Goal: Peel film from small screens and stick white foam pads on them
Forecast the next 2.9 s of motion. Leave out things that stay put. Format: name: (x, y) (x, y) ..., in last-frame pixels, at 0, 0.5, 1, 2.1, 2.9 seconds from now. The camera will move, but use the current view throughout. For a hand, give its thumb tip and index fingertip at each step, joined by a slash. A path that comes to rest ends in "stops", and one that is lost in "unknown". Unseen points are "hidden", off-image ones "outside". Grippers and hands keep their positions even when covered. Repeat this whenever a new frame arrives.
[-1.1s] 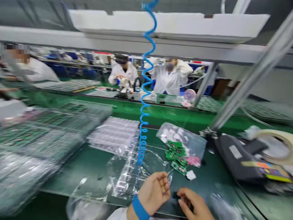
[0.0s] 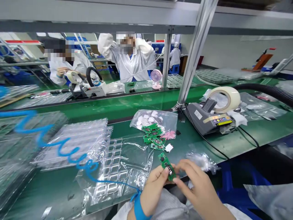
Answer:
green circuit board: (167, 166) (184, 160) (182, 163) (174, 169) (172, 167)
white square pad: (169, 148) (169, 148) (169, 148) (161, 165) hidden
left hand: (171, 167)/(177, 168) (190, 176)/(194, 175) (173, 150)/(172, 147) (164, 166)/(162, 156) (176, 188)/(171, 164)
right hand: (174, 179)/(173, 171) (184, 167)/(181, 160) (183, 169)/(181, 165) (180, 171)/(177, 169) (187, 175)/(175, 174)

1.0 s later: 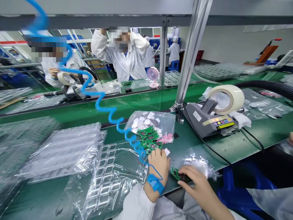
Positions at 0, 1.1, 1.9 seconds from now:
green circuit board: (179, 175) (170, 181) (162, 197)
white square pad: (167, 152) (157, 176) hidden
left hand: (170, 158)/(169, 154) (157, 182)/(156, 170) (170, 216)/(164, 185)
right hand: (181, 179)/(179, 175) (179, 182)/(175, 179) (182, 203)/(168, 201)

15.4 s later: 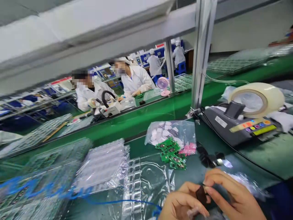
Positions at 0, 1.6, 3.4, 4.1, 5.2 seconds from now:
clear plastic screen frame: (194, 213) outside (191, 206) outside hidden
small dark screen: (201, 195) (208, 198) (203, 192) (209, 193) (207, 189)
left hand: outside/(207, 217) outside/(211, 209) (185, 212)/(201, 202) outside/(220, 219) outside/(217, 210)
right hand: (208, 188)/(210, 194) (224, 207)/(227, 215) (216, 206)/(205, 182) (212, 183)/(216, 193) (210, 184)/(214, 192)

